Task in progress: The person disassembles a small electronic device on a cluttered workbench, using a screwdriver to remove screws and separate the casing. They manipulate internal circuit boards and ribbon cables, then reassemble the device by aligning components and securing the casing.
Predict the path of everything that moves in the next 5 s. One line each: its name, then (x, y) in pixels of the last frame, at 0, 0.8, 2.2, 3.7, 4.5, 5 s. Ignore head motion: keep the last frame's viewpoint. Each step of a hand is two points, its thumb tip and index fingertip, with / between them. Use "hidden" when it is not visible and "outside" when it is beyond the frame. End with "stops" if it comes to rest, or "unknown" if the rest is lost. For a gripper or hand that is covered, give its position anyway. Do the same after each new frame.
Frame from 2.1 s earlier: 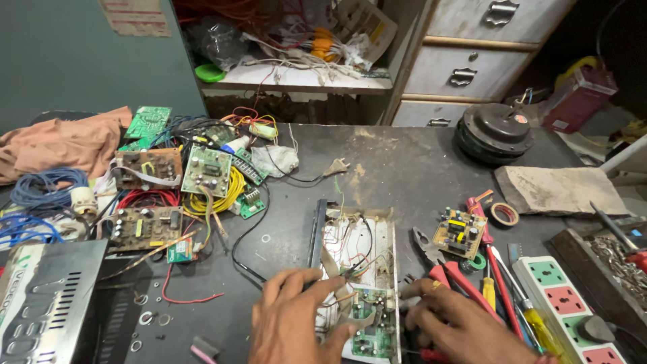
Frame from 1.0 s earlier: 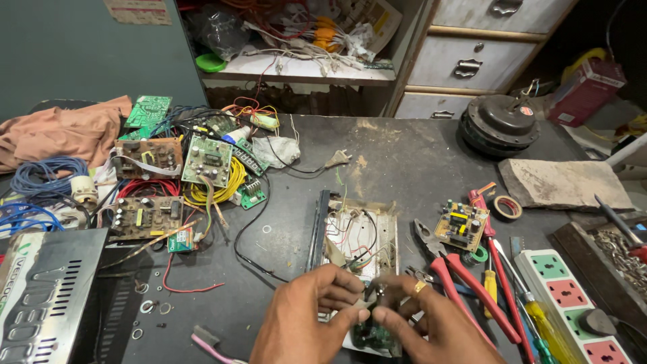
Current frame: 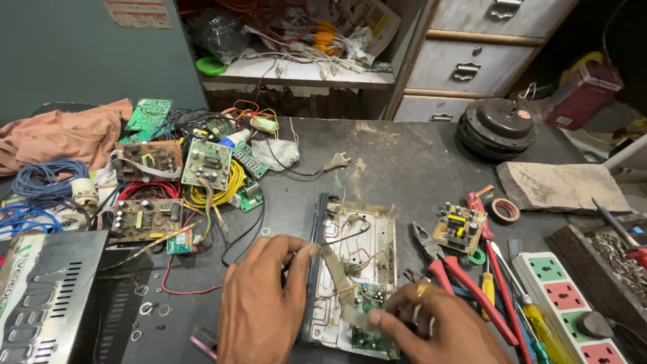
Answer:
open metal electronic device chassis: (354, 276) (355, 274) (357, 282) (382, 272) (367, 283) (350, 280)
grey ribbon cable: (347, 293) (344, 290) (344, 290) (344, 290) (344, 290) (395, 317)
black power cord with plug: (243, 236) (269, 218) (290, 211) (221, 226) stops
left hand: (308, 252)/(302, 245) (290, 273)/(296, 251) (321, 296)/(307, 263) (342, 276)/(306, 236) (331, 267)/(302, 204) (283, 254)/(265, 232)
right hand: (382, 324)/(397, 326) (485, 255)/(469, 232) (341, 256)/(340, 237) (422, 285)/(417, 237) (420, 298)/(392, 271) (414, 340)/(431, 307)

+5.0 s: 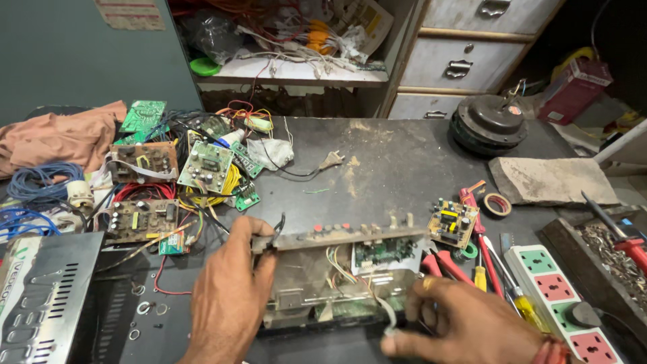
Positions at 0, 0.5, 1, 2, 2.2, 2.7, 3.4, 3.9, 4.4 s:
grey ribbon cable: (387, 313) (395, 275) (401, 271) (400, 258) (395, 261) (395, 262) (368, 273) (368, 279) (370, 289)
right hand: (405, 336)/(422, 303) (435, 295)/(418, 277) (415, 273)/(416, 250) (416, 262)/(418, 248) (412, 267)/(413, 254) (405, 262)/(416, 240) (365, 288)/(379, 258) (381, 278)/(384, 252) (385, 274)/(383, 267)

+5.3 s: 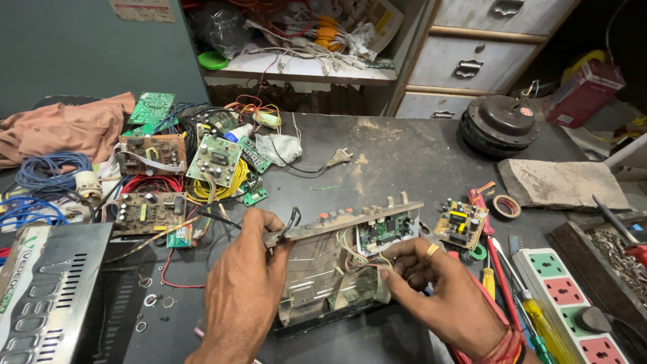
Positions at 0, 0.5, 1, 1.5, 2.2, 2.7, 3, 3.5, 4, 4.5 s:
open metal electronic device chassis: (344, 265) (345, 265) (346, 265) (350, 264) (356, 266) (355, 266) (356, 265) (360, 261) stops
grey ribbon cable: (382, 287) (394, 306) (373, 293) (352, 300) (345, 324) (343, 314) (342, 307) (336, 314) (335, 317) (343, 326)
left hand: (289, 243)/(269, 222) (291, 242)/(269, 220) (290, 244)/(268, 221) (284, 254)/(271, 223) (288, 255)/(276, 221) (286, 259)/(276, 222) (288, 258)/(277, 224) (287, 259)/(279, 223) (287, 268)/(289, 232) (288, 267)/(290, 228)
right hand: (387, 277)/(383, 259) (385, 268)/(380, 257) (377, 313)/(393, 276) (355, 340)/(388, 336) outside (339, 338)/(364, 325) (351, 330)/(358, 286) (342, 332)/(343, 323) (339, 355)/(346, 327) (445, 351)/(460, 339)

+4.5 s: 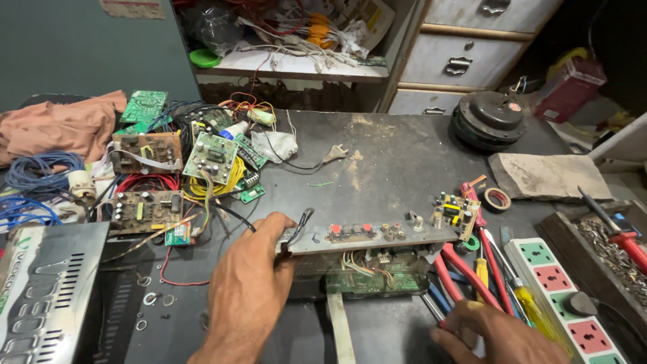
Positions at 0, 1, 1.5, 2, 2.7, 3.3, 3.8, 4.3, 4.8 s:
open metal electronic device chassis: (359, 256) (357, 246) (351, 238) (349, 238) (345, 236) (344, 235) (342, 237) (332, 263) (324, 263)
red-handled screwdriver: (445, 326) (505, 197) (454, 227) (446, 224) (507, 231) (479, 270) stops
green-handled screwdriver: (525, 321) (525, 321) (525, 321) (525, 321) (525, 321) (525, 321) (540, 334) (516, 313) (519, 290)
left hand: (285, 261)/(286, 223) (286, 256)/(280, 219) (279, 259)/(269, 220) (278, 258)/(268, 221) (278, 254)/(266, 212) (277, 252)/(264, 213) (278, 253)/(268, 214) (284, 263)/(258, 243) (281, 278)/(248, 237)
right hand: (440, 340)/(455, 328) (495, 201)/(533, 160) (452, 232)/(472, 200) (436, 235)/(453, 200) (501, 229)/(504, 213) (537, 266)/(550, 269) (519, 312)/(527, 307) (513, 279)/(537, 294) (510, 268)/(524, 281)

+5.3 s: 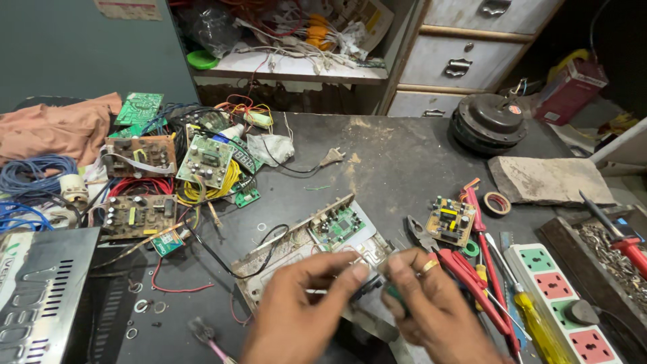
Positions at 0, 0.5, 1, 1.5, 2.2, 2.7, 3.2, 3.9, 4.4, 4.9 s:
open metal electronic device chassis: (315, 261) (315, 261) (315, 261) (315, 261) (315, 261) (315, 261) (315, 261) (315, 261) (324, 261) (329, 261)
green-handled screwdriver: (394, 294) (368, 284) (410, 297) (420, 249) (404, 261) (397, 266) (403, 259) (408, 252) (395, 297) (386, 300)
left hand: (359, 274)/(355, 256) (345, 254)/(352, 260) (272, 234)/(286, 230) (360, 282)/(365, 274) (363, 286)/(371, 274) (361, 285)/(368, 276) (356, 278)/(355, 293) (367, 270)/(363, 269) (337, 333)/(277, 218) (329, 322)/(280, 209)
right hand: (397, 267)/(387, 277) (374, 280)/(373, 285) (387, 287)/(384, 284) (424, 251)/(425, 226) (410, 254)/(406, 236) (401, 266)/(401, 235) (413, 256)/(406, 235) (418, 251)/(408, 228) (383, 306)/(377, 263) (371, 305)/(373, 275)

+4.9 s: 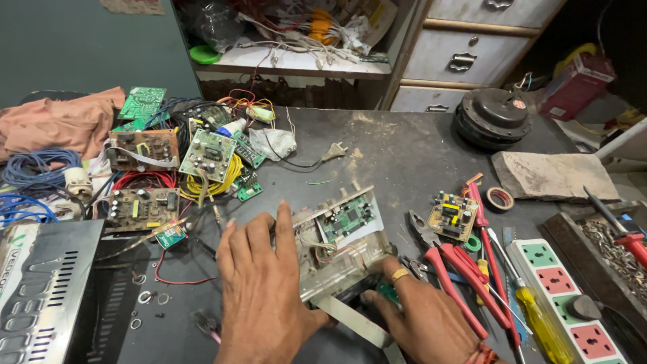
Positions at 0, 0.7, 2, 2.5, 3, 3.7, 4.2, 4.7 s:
open metal electronic device chassis: (329, 253) (334, 259) (342, 255) stops
green-handled screwdriver: (386, 293) (433, 239) (425, 230) (426, 229) (419, 229) (411, 244) (412, 237) (422, 232)
left hand: (328, 314)/(280, 201) (332, 258)/(306, 230) (342, 272)/(319, 238) (343, 273)/(320, 238) (344, 271)/(321, 239) (344, 269)/(320, 234) (341, 266)/(320, 235) (339, 263)/(318, 232)
right hand: (371, 298)/(374, 268) (439, 244)/(421, 226) (424, 245)/(433, 218) (421, 242)/(435, 214) (413, 236)/(423, 215) (420, 244)/(414, 215) (413, 244)/(414, 215) (423, 238)/(423, 208)

